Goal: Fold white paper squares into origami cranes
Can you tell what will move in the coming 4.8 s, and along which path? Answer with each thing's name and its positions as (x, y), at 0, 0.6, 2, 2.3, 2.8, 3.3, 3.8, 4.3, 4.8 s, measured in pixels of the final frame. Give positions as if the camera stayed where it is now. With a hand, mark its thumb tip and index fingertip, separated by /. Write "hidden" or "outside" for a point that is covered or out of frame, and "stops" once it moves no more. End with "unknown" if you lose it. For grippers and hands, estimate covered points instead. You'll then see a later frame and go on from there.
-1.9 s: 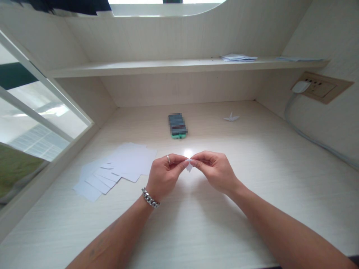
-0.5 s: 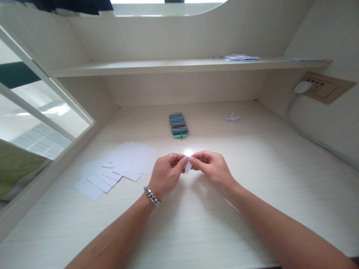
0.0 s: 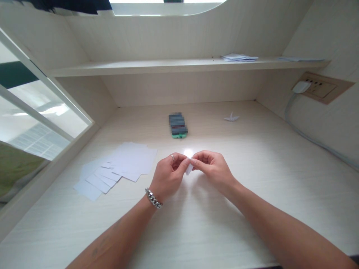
white paper square being folded into a crane: (189, 167) (187, 167) (189, 159) (191, 159) (189, 155) (191, 154) (189, 153) stops
left hand: (191, 160)/(190, 165) (188, 158)/(187, 163) (189, 162)/(187, 162) (191, 162)/(189, 166) (189, 156)/(188, 160) (192, 159)/(190, 158) (192, 160)/(190, 157) (190, 158)/(187, 156) (189, 159)/(186, 156)
right hand: (189, 160)/(191, 163) (189, 159)/(189, 163) (192, 160)/(192, 162) (191, 161)/(190, 162) (191, 155)/(190, 157) (193, 155)/(195, 156) (191, 158)/(189, 155) stops

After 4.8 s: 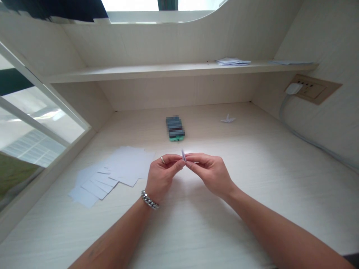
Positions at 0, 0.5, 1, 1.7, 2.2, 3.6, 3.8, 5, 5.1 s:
white paper square being folded into a crane: (184, 156) (186, 158) (187, 160) (189, 165) stops
left hand: (186, 162)/(183, 160) (186, 159)/(182, 159) (188, 162)/(181, 157) (191, 166)/(185, 159) (191, 166)/(186, 160) (189, 169)/(186, 160) (190, 169)/(187, 163) (188, 164)/(184, 158) (188, 164)/(184, 159)
right hand: (186, 164)/(183, 160) (189, 162)/(186, 159) (186, 162)/(184, 158) (187, 162)/(187, 163) (188, 162)/(188, 163) (189, 169)/(187, 165) (188, 167)/(186, 167) (189, 162)/(190, 166) (190, 161)/(191, 166)

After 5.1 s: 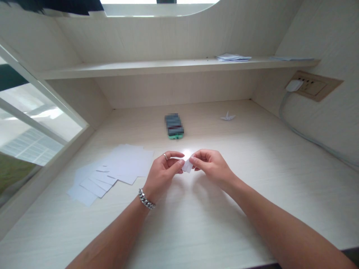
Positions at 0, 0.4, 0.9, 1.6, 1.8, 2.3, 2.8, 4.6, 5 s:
white paper square being folded into a crane: (188, 165) (187, 164) (188, 165) (189, 168) (188, 167) (185, 165) (179, 167) (176, 163) (174, 159)
left hand: (187, 161)/(184, 157) (189, 165)/(183, 159) (190, 166)/(184, 159) (193, 169)/(185, 160) (192, 169)/(184, 159) (190, 166)/(185, 159) (182, 157)/(180, 161) (178, 157)/(176, 160) (175, 154)/(175, 155)
right hand: (189, 159)/(190, 164) (189, 162)/(187, 166) (189, 161)/(188, 167) (188, 161)/(189, 155) (188, 161)/(190, 156) (187, 157)/(187, 155) (183, 164)/(183, 165) (178, 119)/(177, 124) (180, 134)/(178, 135)

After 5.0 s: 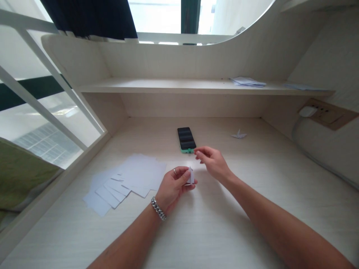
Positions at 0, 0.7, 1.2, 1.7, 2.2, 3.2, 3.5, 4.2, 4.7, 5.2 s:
white paper square being folded into a crane: (191, 176) (198, 180) (200, 183) (200, 183) (200, 186) (199, 187) (198, 187) (198, 185) (198, 179) (198, 179)
left hand: (193, 172)/(191, 172) (200, 177)/(197, 175) (203, 180)/(198, 178) (203, 180)/(198, 178) (205, 182)/(200, 179) (205, 183)/(200, 180) (205, 184)/(199, 178) (204, 183)/(198, 177) (202, 179)/(196, 172) (202, 178)/(196, 172)
right hand: (196, 150)/(192, 151) (201, 180)/(199, 179) (201, 184)/(200, 184) (201, 183)/(201, 181) (203, 186)/(203, 188) (206, 185)/(203, 188) (206, 182)/(203, 185) (205, 183)/(204, 188) (204, 181)/(199, 181) (204, 180)/(201, 182)

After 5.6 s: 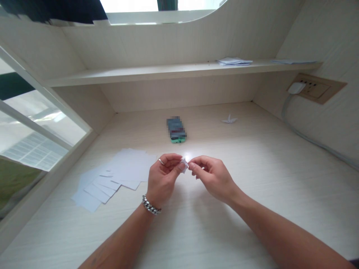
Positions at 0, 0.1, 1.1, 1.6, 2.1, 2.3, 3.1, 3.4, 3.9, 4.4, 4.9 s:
left hand: (188, 164)/(181, 159) (188, 165)/(182, 159) (187, 163)/(180, 158) (187, 164)/(179, 158) (186, 164)/(176, 159) (186, 162)/(176, 157) (191, 167)/(181, 159) (191, 169)/(180, 160) (192, 171)/(184, 163) (189, 167)/(186, 166) (192, 167)/(187, 168)
right hand: (189, 165)/(187, 169) (189, 164)/(187, 170) (188, 165)/(187, 168) (190, 166)/(188, 170) (187, 165)/(188, 171) (190, 161)/(188, 166) (190, 162)/(190, 169) (189, 165)/(190, 169) (194, 156)/(194, 166) (191, 159)/(189, 166) (190, 165)/(189, 167)

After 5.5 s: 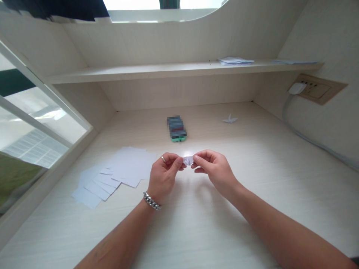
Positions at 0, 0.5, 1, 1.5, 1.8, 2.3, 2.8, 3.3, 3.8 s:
white paper square being folded into a crane: (188, 161) (187, 162) (187, 160) (190, 168) (190, 171) (191, 166) (190, 163) (191, 161) (192, 167)
left hand: (184, 158)/(182, 161) (185, 162)/(183, 160) (185, 158)/(184, 163) (191, 166)/(188, 173) (191, 167)/(189, 180) (191, 164)/(188, 177) (189, 162)/(187, 173) (187, 160)/(187, 174) (189, 166)/(191, 178)
right hand: (192, 156)/(194, 159) (190, 159)/(192, 162) (194, 157)/(195, 159) (190, 169)/(195, 177) (190, 170)/(196, 179) (193, 166)/(196, 175) (193, 162)/(194, 170) (196, 160)/(196, 170) (197, 165)/(197, 175)

